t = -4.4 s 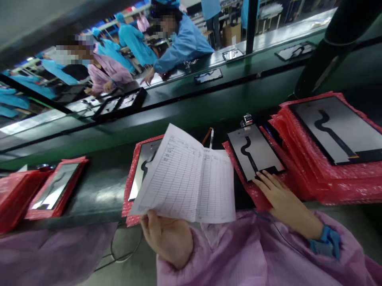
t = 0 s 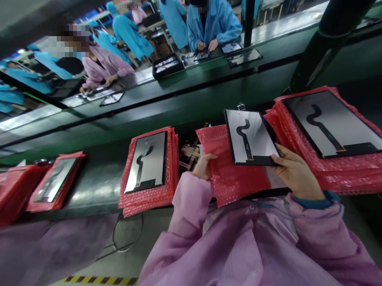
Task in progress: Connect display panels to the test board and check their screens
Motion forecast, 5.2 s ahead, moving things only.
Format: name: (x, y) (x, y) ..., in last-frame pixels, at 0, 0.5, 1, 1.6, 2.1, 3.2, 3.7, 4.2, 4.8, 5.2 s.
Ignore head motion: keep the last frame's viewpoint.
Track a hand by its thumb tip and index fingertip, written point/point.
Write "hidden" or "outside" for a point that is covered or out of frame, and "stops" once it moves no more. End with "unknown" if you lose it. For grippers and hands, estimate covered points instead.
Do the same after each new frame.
white paper log sheet: (202, 153) (204, 163) (202, 159) (201, 162) (202, 159) (205, 166) (202, 167) stops
display panel on red bubble sleeve: (251, 138) (251, 143) (239, 145) (237, 150) (238, 144) stops
white pen: hidden (208, 131) (208, 131) (208, 131) (208, 131) hidden (190, 136) (206, 137) (212, 134) (213, 132)
test board with orange flex cable: (189, 156) (189, 156) (189, 156) (189, 156) (189, 156) (189, 156) (189, 156) (187, 151) (192, 146) (194, 146)
left hand: (219, 156)/(222, 149) (223, 161)/(224, 154) (222, 174)/(218, 163) (223, 174)/(222, 163) (217, 174)/(215, 165) (209, 178)/(203, 170) (196, 178)/(190, 169) (185, 168)/(181, 164) (195, 157)/(190, 137) (198, 162)/(188, 132)
right hand: (271, 153)/(271, 143) (270, 159)/(272, 146) (256, 160)/(260, 147) (255, 164)/(259, 151) (251, 168)/(260, 153) unknown

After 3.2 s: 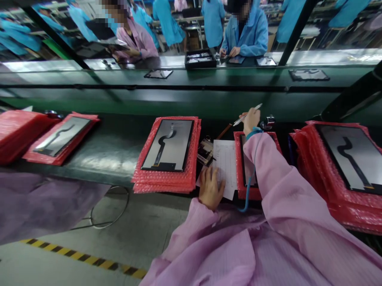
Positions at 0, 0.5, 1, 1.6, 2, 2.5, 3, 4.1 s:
white paper log sheet: (224, 165) (224, 166) (224, 166) (226, 164) (226, 164) (231, 160) (234, 160) (238, 157)
white pen: hidden (215, 132) (232, 139) (239, 137) (239, 135) (242, 133) (241, 134) (271, 133)
test board with orange flex cable: (205, 151) (205, 151) (206, 146) (212, 142) (211, 143) (211, 139) (213, 136) (220, 138)
left hand: (222, 179)/(218, 169) (212, 174)/(207, 164) (204, 162)/(199, 157) (214, 154)/(213, 134) (213, 159)/(210, 128) (212, 154)/(210, 127) (215, 148)/(214, 124) (222, 139)/(209, 124)

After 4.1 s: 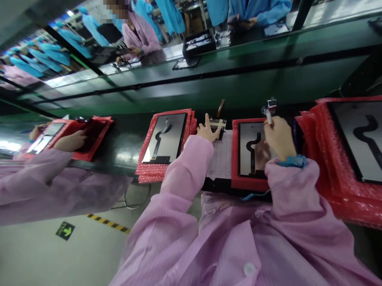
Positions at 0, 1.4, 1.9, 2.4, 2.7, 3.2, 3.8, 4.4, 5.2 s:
white pen: (269, 118) (287, 132) (286, 135) (287, 142) stops
blue pen: hidden hidden (298, 123) (279, 153) (339, 166) (285, 170) (325, 183) outside (288, 173)
blue pen cap: hidden hidden hidden (257, 161) (254, 163) (254, 151) (254, 153) stops
test board with orange flex cable: (217, 129) (220, 137) stops
left hand: (219, 130)/(205, 115) (247, 144)/(250, 143) (255, 155)/(259, 153) (262, 165)/(264, 171) (253, 158)/(237, 167) (256, 154)/(257, 158) (255, 155)/(256, 158) (254, 156)/(255, 155) (254, 153)/(254, 155)
right hand: (266, 125)/(263, 125) (286, 136)/(284, 132) (296, 138)/(295, 133) (261, 153)/(258, 161) (317, 157)/(299, 162) (262, 161)/(269, 173) (296, 164)/(291, 168) outside (266, 160)/(273, 173)

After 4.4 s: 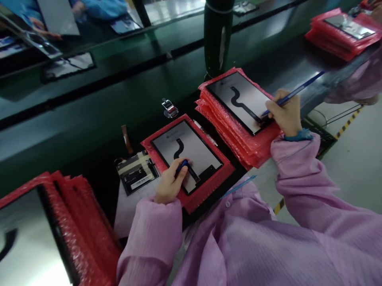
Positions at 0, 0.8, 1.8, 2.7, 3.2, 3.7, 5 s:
blue pen: (292, 94) (223, 158) (227, 148) (198, 142) (207, 135) (215, 129) (215, 129)
test board with orange flex cable: (137, 172) (137, 172) (137, 172) (137, 172) (144, 166) (144, 165) (140, 168)
left hand: (187, 166)/(188, 161) (183, 163)/(187, 162) (188, 173)/(196, 167) (176, 168)/(183, 168) (126, 153)/(119, 149) (128, 143)/(105, 132) (152, 174)/(120, 169)
right hand: (264, 105)/(273, 108) (195, 164)/(209, 170) (196, 152)/(201, 160) (172, 157)/(171, 161) (181, 138)/(177, 131) (173, 160)/(166, 141) (168, 170)/(157, 152)

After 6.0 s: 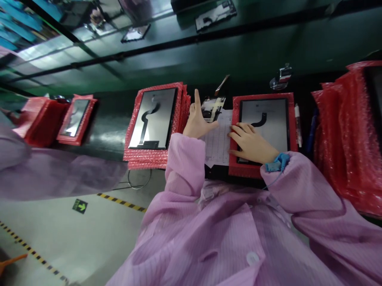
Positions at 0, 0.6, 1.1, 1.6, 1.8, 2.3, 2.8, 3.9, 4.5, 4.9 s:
white pen: (298, 125) (298, 125) (297, 117) (316, 98) (320, 100) (306, 122) (231, 159) (236, 167) (237, 168) (246, 170)
test board with orange flex cable: (212, 110) (215, 114) (220, 122) (218, 121) (214, 118) (210, 118) (204, 115) stops
left hand: (220, 124)/(198, 89) (224, 127)/(202, 95) (229, 134)/(213, 104) (227, 135)/(212, 106) (222, 133)/(208, 103) (217, 133)/(208, 105) (217, 127)/(205, 104) (218, 127)/(205, 105) (218, 129)/(205, 106) (215, 132)/(205, 106)
right hand: (229, 150)/(229, 137) (233, 142)/(233, 129) (302, 122)/(305, 115) (309, 106)/(318, 90) (311, 106)/(323, 89) (278, 124)/(271, 114) (220, 146)/(216, 146) (220, 154)/(226, 163) (223, 156)/(229, 166) (229, 155)/(234, 166)

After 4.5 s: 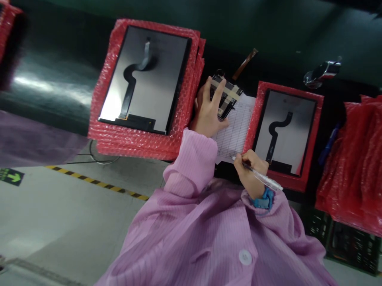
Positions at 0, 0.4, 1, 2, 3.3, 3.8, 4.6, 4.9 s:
white pen: (258, 175) (272, 180) (269, 180) (324, 159) (324, 137) stops
test board with orange flex cable: (226, 97) (225, 97) (226, 97) (231, 117) (235, 121) (242, 121) (236, 129) (236, 129)
left hand: (231, 118)/(225, 83) (226, 120)/(225, 83) (228, 120)/(226, 81) (238, 135)/(236, 104) (256, 71)/(254, 53) (271, 88)/(263, 93) (259, 117)/(257, 119) (259, 117)/(258, 120)
right hand: (238, 154)/(244, 168) (247, 156)/(250, 170) (248, 158)/(253, 172) (327, 147)/(319, 135) (273, 130)/(289, 103) (299, 113)/(275, 126) (273, 122)/(272, 130) (270, 122)/(270, 130)

